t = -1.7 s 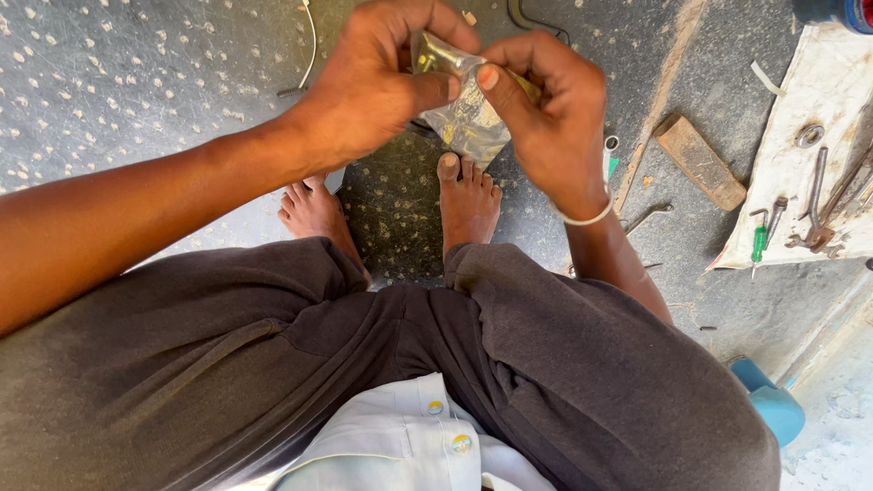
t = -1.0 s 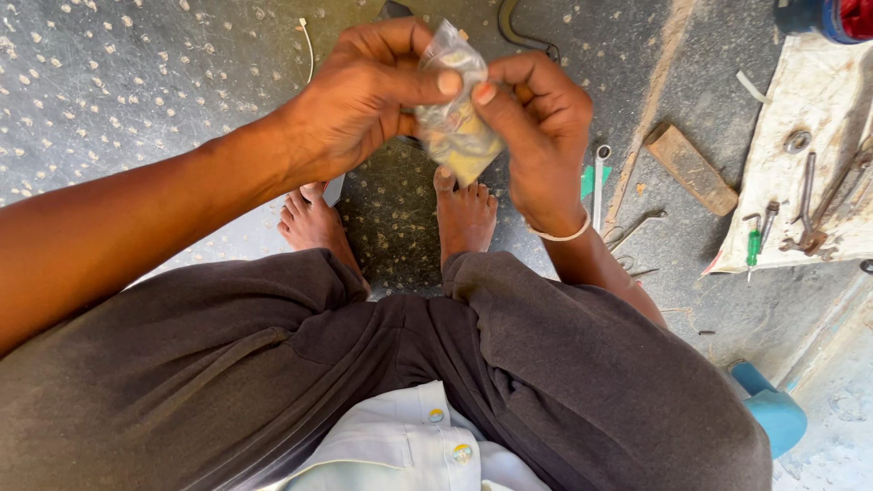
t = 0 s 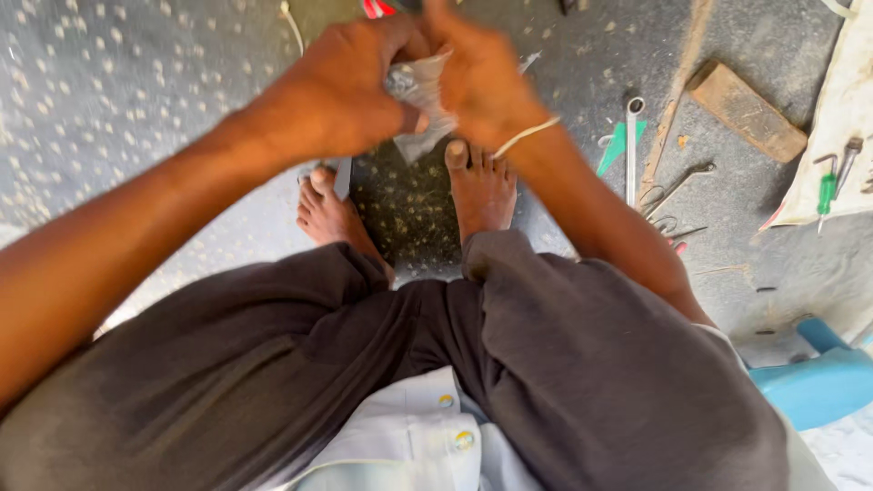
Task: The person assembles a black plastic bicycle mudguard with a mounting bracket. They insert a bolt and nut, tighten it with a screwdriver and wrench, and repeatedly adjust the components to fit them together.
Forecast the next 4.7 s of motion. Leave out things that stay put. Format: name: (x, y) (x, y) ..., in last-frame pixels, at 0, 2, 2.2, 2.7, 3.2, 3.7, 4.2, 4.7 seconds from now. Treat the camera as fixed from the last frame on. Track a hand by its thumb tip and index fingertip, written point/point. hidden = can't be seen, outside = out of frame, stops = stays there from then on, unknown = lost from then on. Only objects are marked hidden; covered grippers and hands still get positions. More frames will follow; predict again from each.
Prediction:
small clear plastic bag: (423, 98) hidden hidden hidden outside stops
curved black mounting bracket: hidden (405, 53) (432, 26) (460, 47) (462, 117) (395, 246) (421, 225) (444, 226)
long silver bolt: hidden hidden hidden hidden hidden hidden (477, 99) (418, 101)
right hand: (451, 5)/(412, 26) (408, 82)/(424, 82) (413, 49)/(413, 62) (435, 69)/(418, 76) unknown

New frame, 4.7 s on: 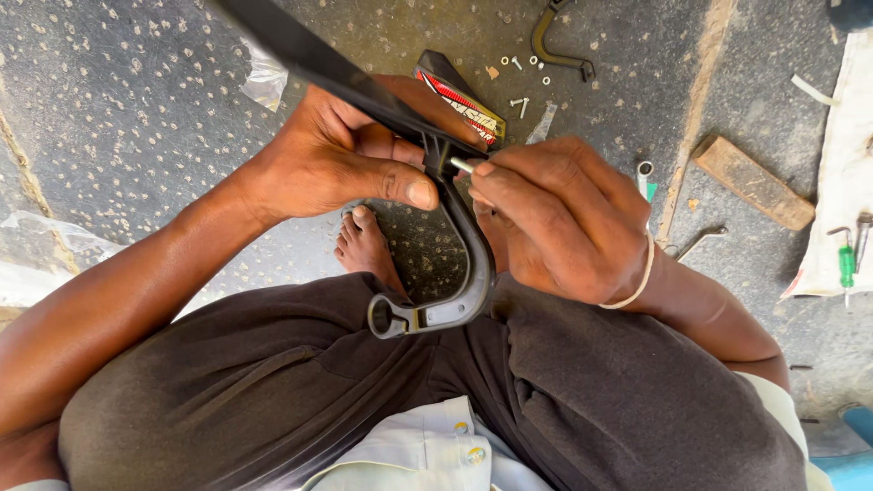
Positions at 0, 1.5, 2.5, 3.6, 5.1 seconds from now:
black plastic guard with red decal: (321, 61) (427, 59) (487, 202) (452, 150) (457, 198)
curved black mounting bracket: (477, 266) (582, 242) hidden (524, 238) (519, 169)
long silver bolt: (461, 165) (522, 134) hidden (519, 115) (518, 110)
left hand: (427, 201)/(460, 129) (492, 178)/(500, 132) (482, 176)/(501, 100) (475, 149)/(496, 94) (486, 176)/(496, 106)
right hand: (480, 179)/(487, 166) (546, 168)/(553, 116) (532, 125)/(539, 142) (532, 120)/(536, 101) (524, 126)/(532, 139)

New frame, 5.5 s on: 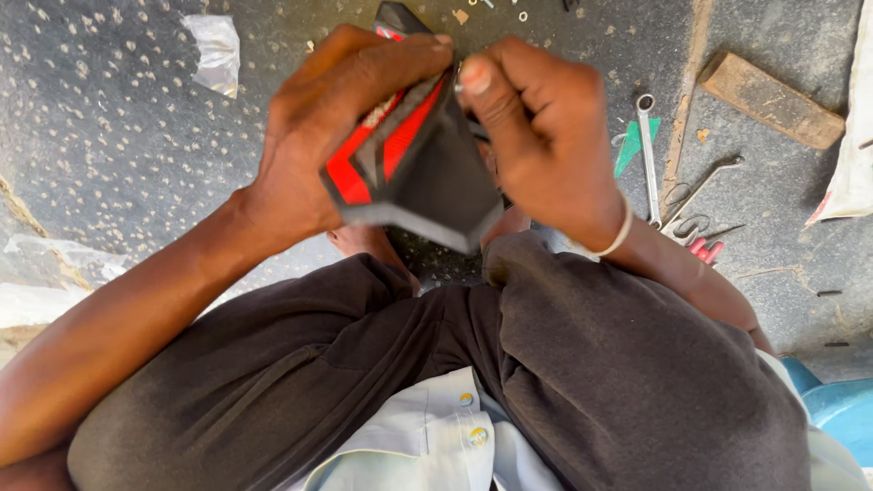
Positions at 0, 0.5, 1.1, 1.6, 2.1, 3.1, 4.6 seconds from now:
black plastic guard with red decal: (416, 164) (328, 73) hidden hidden (422, 21) (349, 9) (250, 208)
curved black mounting bracket: (444, 166) (416, 198) (390, 182) (369, 169) (398, 151) (455, 181) (377, 390)
long silver bolt: hidden hidden hidden hidden (441, 44) (428, 86) (342, 305)
red-handled screwdriver: hidden hidden (707, 197) (719, 219) (773, 189) (626, 120) (538, 379)
left hand: (442, 149)/(427, 57) (497, 138)/(502, 49) (489, 114)/(499, 61) (464, 99)/(478, 52) (421, 70)/(444, 36) (391, 109)/(422, 71) (286, 309)/(333, 262)
right hand: (469, 79)/(483, 114) (489, 64)/(481, 53) (745, 217)/(740, 212) (702, 215)/(718, 216) (774, 189)/(796, 183) (645, 172)/(637, 100) (583, 415)/(543, 355)

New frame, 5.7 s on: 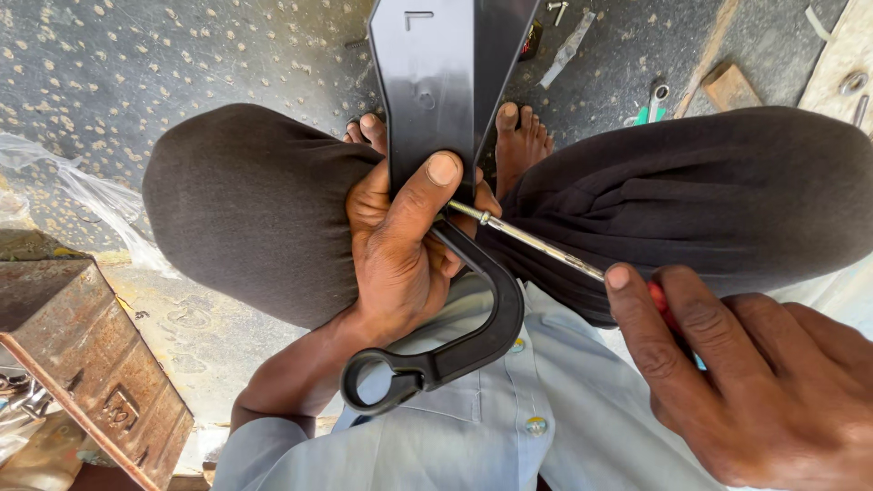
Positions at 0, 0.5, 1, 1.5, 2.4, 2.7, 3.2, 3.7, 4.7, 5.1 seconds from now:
black plastic guard with red decal: (443, 75) (498, 101) (522, 107) (536, 103) (514, 106) (513, 106) (502, 99) outside hidden hidden
curved black mounting bracket: (505, 314) (523, 360) (526, 355) (520, 354) (512, 343) (501, 341) (510, 333) (424, 136) outside outside
long silver bolt: (469, 211) (504, 236) (514, 230) (514, 232) (507, 232) (497, 233) (482, 221) hidden hidden hidden
red-handled screwdriver: (614, 280) (672, 254) (690, 272) (691, 273) (679, 278) (664, 281) (632, 285) (666, 108) outside outside
left hand: (436, 162)/(462, 184) (481, 204)/(502, 206) (490, 206)/(506, 216) (494, 203)/(510, 216) (485, 192)/(500, 201) (479, 193)/(496, 192) (482, 182)/(494, 191) (439, 75)/(434, 87) outside outside
right hand: (670, 326)/(628, 281) (681, 299)/(664, 236) (688, 312)/(674, 254) (725, 318)/(675, 265) (693, 315)/(657, 276) (661, 317)/(636, 268) (606, 295)/(609, 249) (688, 66)/(679, 40) outside outside

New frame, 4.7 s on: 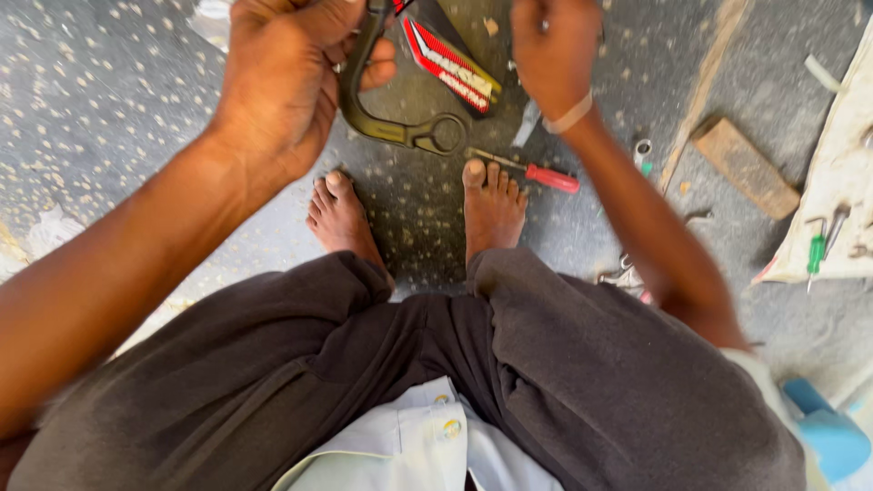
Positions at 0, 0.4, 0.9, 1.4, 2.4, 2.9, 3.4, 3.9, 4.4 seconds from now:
curved black mounting bracket: (355, 109) (376, 171) (384, 181) (373, 154) (358, 106) (358, 99) (371, 112) (464, 114) (511, 169)
left hand: outside (400, 13)/(437, 16) (406, 23)/(432, 25) (401, 4)/(418, 38) outside/(371, 8) outside outside/(348, 29) (581, 114)/(552, 112) (622, 190)/(600, 185)
right hand: outside (489, 18)/(502, 7) (499, 56)/(503, 16) (515, 66)/(498, 25) (442, 77)/(434, 55) (420, 101)/(415, 75) (400, 134)/(406, 123) (437, 179)/(452, 131) (683, 362)/(686, 351)

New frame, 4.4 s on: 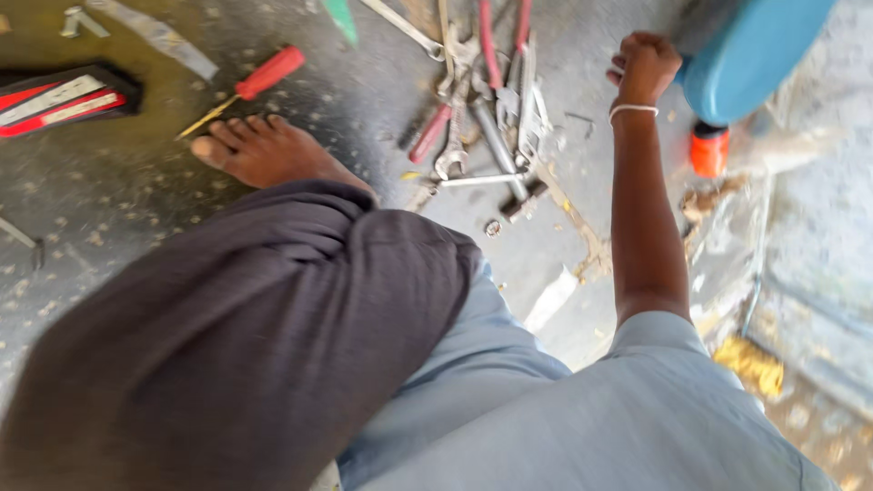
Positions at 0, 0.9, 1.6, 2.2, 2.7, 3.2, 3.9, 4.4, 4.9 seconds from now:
right hand: (632, 43)/(627, 30) outside unknown

